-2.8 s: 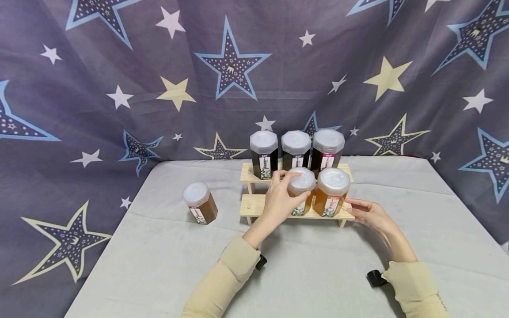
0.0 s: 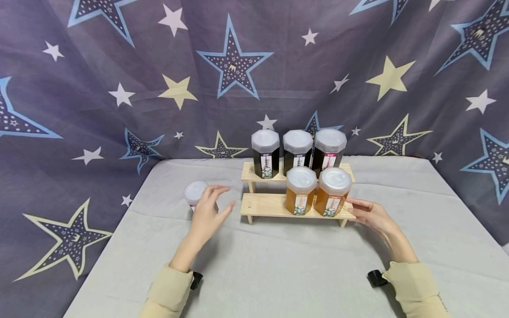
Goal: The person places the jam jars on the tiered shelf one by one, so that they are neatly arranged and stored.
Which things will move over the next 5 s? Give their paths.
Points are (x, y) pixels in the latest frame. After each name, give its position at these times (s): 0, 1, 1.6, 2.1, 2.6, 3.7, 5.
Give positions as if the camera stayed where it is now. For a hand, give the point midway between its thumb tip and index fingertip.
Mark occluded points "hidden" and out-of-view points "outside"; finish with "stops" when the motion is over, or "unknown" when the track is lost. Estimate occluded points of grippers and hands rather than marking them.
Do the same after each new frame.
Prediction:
left hand: (225, 195) (203, 194) (197, 194) (195, 193) (195, 193) (197, 192) (197, 189)

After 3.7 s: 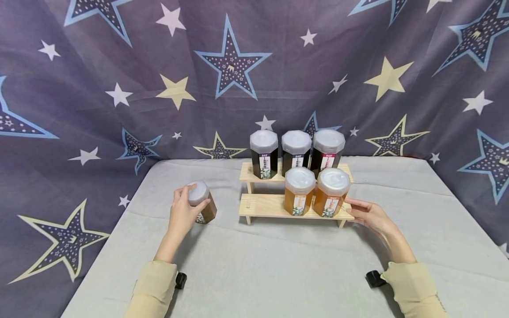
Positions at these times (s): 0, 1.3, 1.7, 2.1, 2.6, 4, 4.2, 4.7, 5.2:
amber jam jar with white lid: (200, 203) (201, 202) (205, 199) (210, 196) (218, 194) (254, 189) (257, 189) (262, 191) (264, 191)
left hand: (195, 193) (195, 190) (199, 187) (205, 186) (214, 183) (250, 179) (254, 179) (260, 181) (263, 182)

